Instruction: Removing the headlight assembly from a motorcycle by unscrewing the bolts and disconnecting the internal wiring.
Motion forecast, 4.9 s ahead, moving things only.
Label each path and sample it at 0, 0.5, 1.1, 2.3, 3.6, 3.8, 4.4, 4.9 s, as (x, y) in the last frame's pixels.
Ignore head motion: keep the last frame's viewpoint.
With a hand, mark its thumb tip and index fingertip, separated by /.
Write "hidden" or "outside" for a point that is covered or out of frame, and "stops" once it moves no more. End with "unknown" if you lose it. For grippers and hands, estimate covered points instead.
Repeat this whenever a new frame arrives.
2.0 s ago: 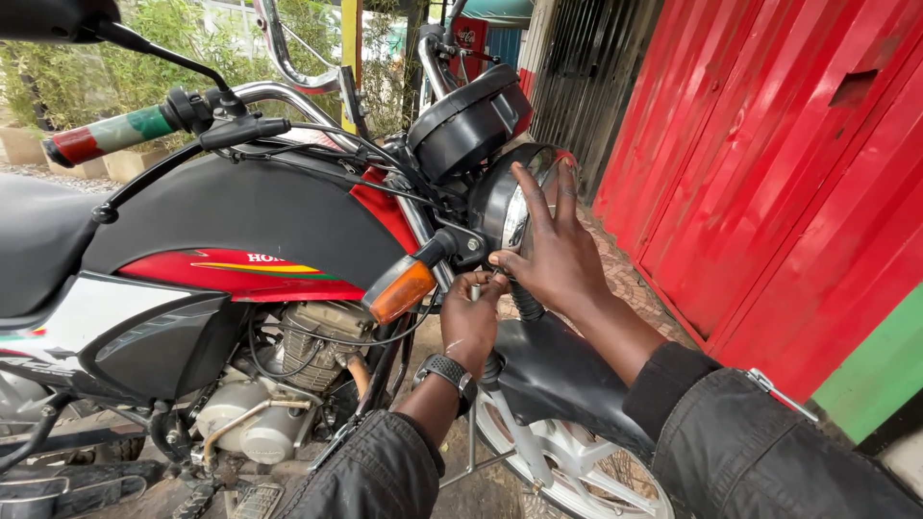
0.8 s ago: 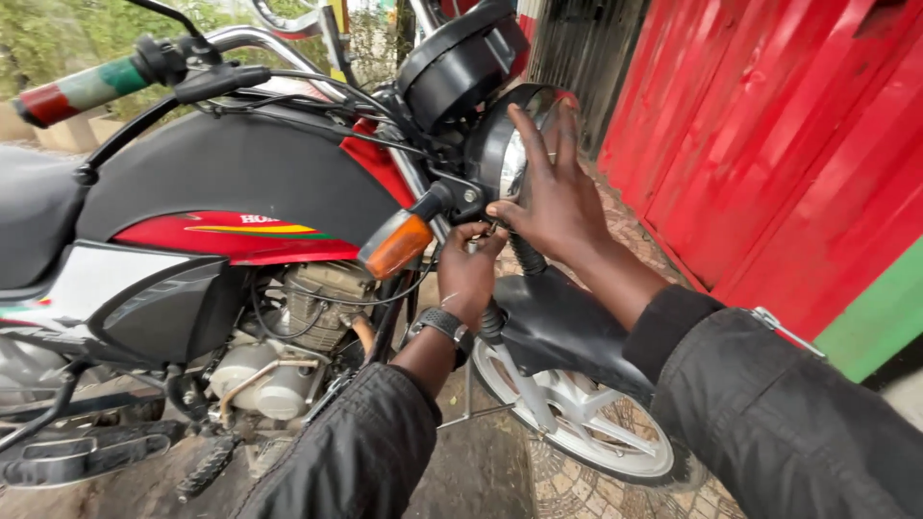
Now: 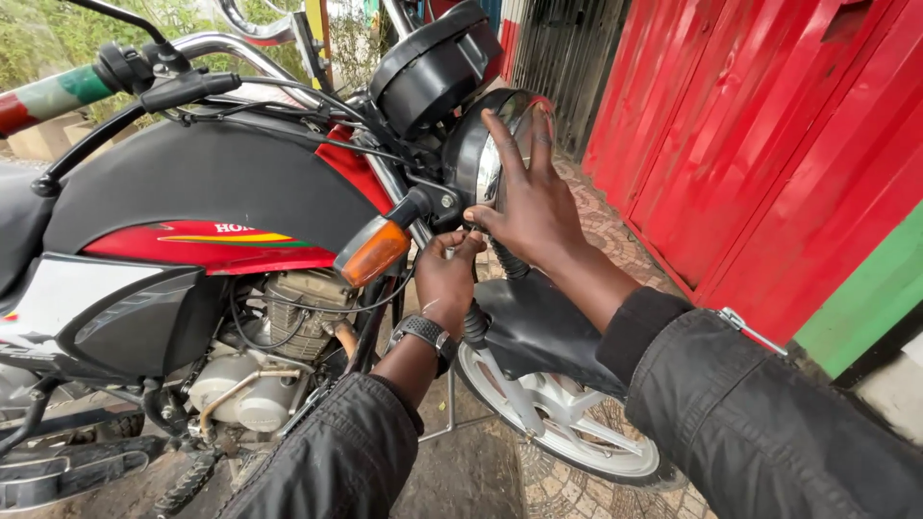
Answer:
T-handle socket wrench: (450, 375) (458, 370) (461, 373) (462, 368) (461, 369) (459, 370) (471, 371) (462, 371)

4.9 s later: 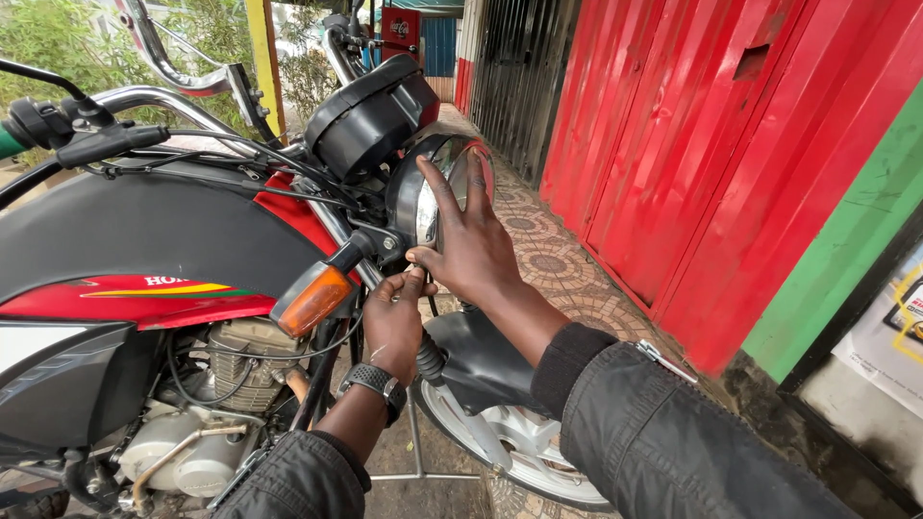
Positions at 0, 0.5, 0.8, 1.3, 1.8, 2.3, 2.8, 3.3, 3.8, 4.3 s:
T-handle socket wrench: (412, 411) (417, 406) (419, 411) (422, 405) (432, 397) (422, 401) (436, 410) (497, 421) (575, 322) (638, 238)
small metal bolt: hidden hidden hidden hidden hidden (407, 272) (421, 270) (425, 245) hidden hidden
left hand: (413, 270)/(424, 276) (414, 266)/(420, 272) (415, 271)/(430, 279) (417, 267)/(410, 272) (410, 276)/(428, 275) (406, 283)/(421, 273) (417, 278)/(434, 272) (433, 246)/(451, 235) (449, 192)/(459, 182) (477, 230)/(458, 178)
right hand: (413, 255)/(421, 157) (412, 254)/(421, 156) (412, 255)/(421, 156) (412, 256)/(420, 156) (411, 255)/(420, 156) (411, 258)/(421, 157) (418, 261)/(428, 175) (462, 338)/(456, 365) (501, 243)/(485, 259) (549, 179)/(527, 187)

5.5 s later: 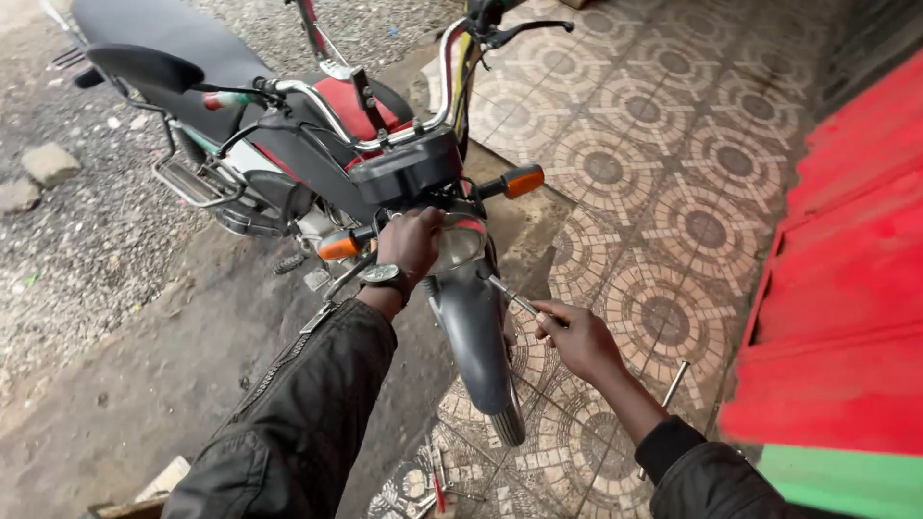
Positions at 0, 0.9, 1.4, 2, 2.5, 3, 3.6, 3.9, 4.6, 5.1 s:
T-handle socket wrench: (588, 346) (595, 238) (600, 217) (562, 222) (577, 216) (553, 233) (544, 228) (557, 221) (556, 217) (551, 224)
left hand: (440, 227)/(441, 220) (453, 221)/(439, 213) (465, 220)/(445, 211) (501, 241)/(514, 240) (486, 232)/(497, 230) (483, 232)/(496, 226) (481, 238)/(470, 241) (475, 242)/(481, 227) stops
right hand: (547, 322)/(533, 305) (565, 239)/(546, 234) (566, 222)/(550, 220) (536, 227)/(519, 229) (535, 214)/(527, 225) (578, 224)/(582, 249) (588, 219)/(572, 238) (630, 200)/(559, 212) (580, 219)/(583, 213) (555, 223)/(556, 225)

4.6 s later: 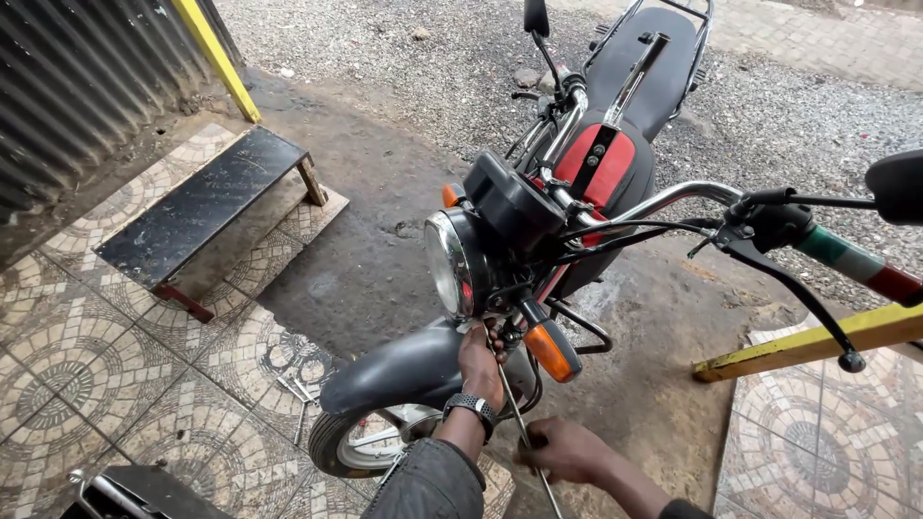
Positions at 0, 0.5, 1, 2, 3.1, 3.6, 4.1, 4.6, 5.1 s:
left hand: (477, 325)/(487, 329) (480, 323)/(488, 326) (478, 320)/(488, 324) (477, 317)/(490, 320) (479, 318)/(490, 320) (480, 321)/(486, 330) (472, 371)/(478, 345) (472, 316)/(459, 328) (466, 325)/(459, 324)
right hand: (513, 455)/(527, 462) (502, 416)/(502, 421) (510, 408)/(499, 414) (509, 403)/(505, 403) (509, 400)/(494, 389) (500, 395)/(504, 393) (509, 367)/(499, 389) (509, 358)/(494, 379) (498, 367)/(502, 367)

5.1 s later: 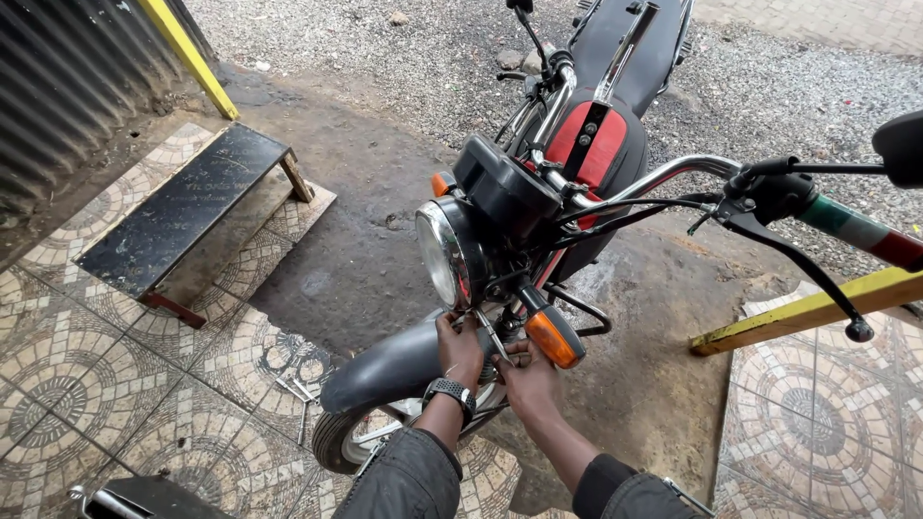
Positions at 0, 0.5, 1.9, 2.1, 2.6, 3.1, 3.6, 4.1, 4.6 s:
T-handle socket wrench: (528, 401) (529, 402) (541, 424) (540, 421) (566, 423) (565, 419) (570, 417) (574, 419) (528, 375)
green and white plastic tag: hidden hidden (496, 329) (495, 326) (478, 323) (483, 322) (475, 330) (469, 329) (462, 300)
left hand: (465, 316)/(458, 316) (466, 321)/(470, 319) (480, 343)/(475, 342) (478, 341)/(476, 340) (475, 343)/(470, 338) (473, 342)/(472, 337) (486, 342)/(486, 345) (476, 332)/(479, 344) (468, 311)/(457, 329)
right hand: (500, 357)/(505, 357) (501, 353)/(497, 348) (516, 395)/(509, 379) (517, 391)/(506, 382) (521, 386)/(518, 377) (522, 381)/(519, 384) (525, 376)/(521, 383) (518, 367)/(512, 388) (474, 356)/(481, 325)

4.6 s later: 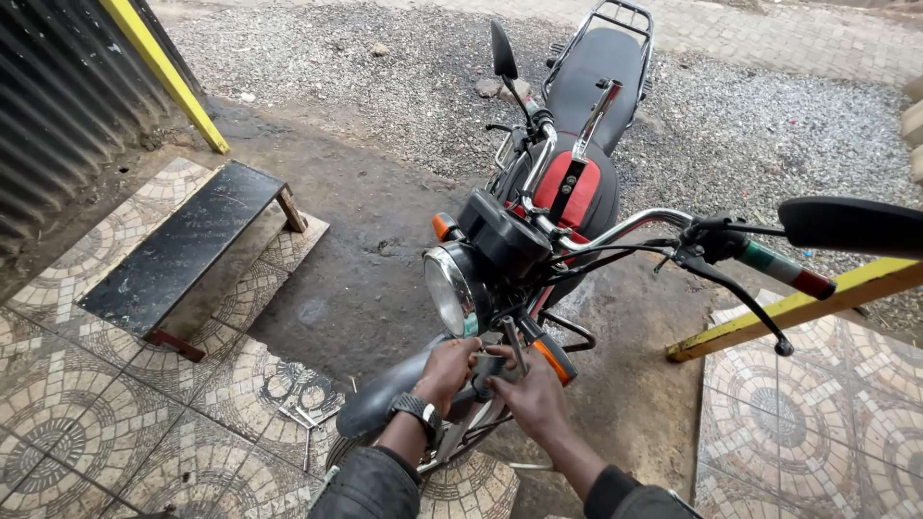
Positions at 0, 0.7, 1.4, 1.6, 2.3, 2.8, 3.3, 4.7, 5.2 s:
T-handle socket wrench: (531, 392) (538, 371) (528, 374) (526, 376) (514, 393) (515, 382) (517, 377) (527, 374) (544, 376)
green and white plastic tag: (472, 332) (479, 382) (481, 386) (484, 393) (466, 406) (464, 400) (472, 400) (480, 393) (486, 400)
small metal bolt: hidden (482, 339) (479, 332) (478, 340) hidden hidden hidden hidden (458, 337)
left hand: (477, 341)/(469, 357) (488, 331)/(484, 336) (477, 334)/(481, 327) (481, 339)/(483, 330) (468, 361)/(453, 377) (470, 357)/(458, 368) (480, 359)/(472, 366) (471, 343)/(467, 337) (453, 345)/(468, 321)
right hand: (485, 379)/(489, 352) (482, 350)/(486, 337) (480, 338)/(479, 327) (488, 346)/(483, 331) (471, 373)/(465, 349) (462, 369)/(464, 347) (470, 359)/(472, 338) (480, 348)/(475, 331) (489, 362)/(478, 345)

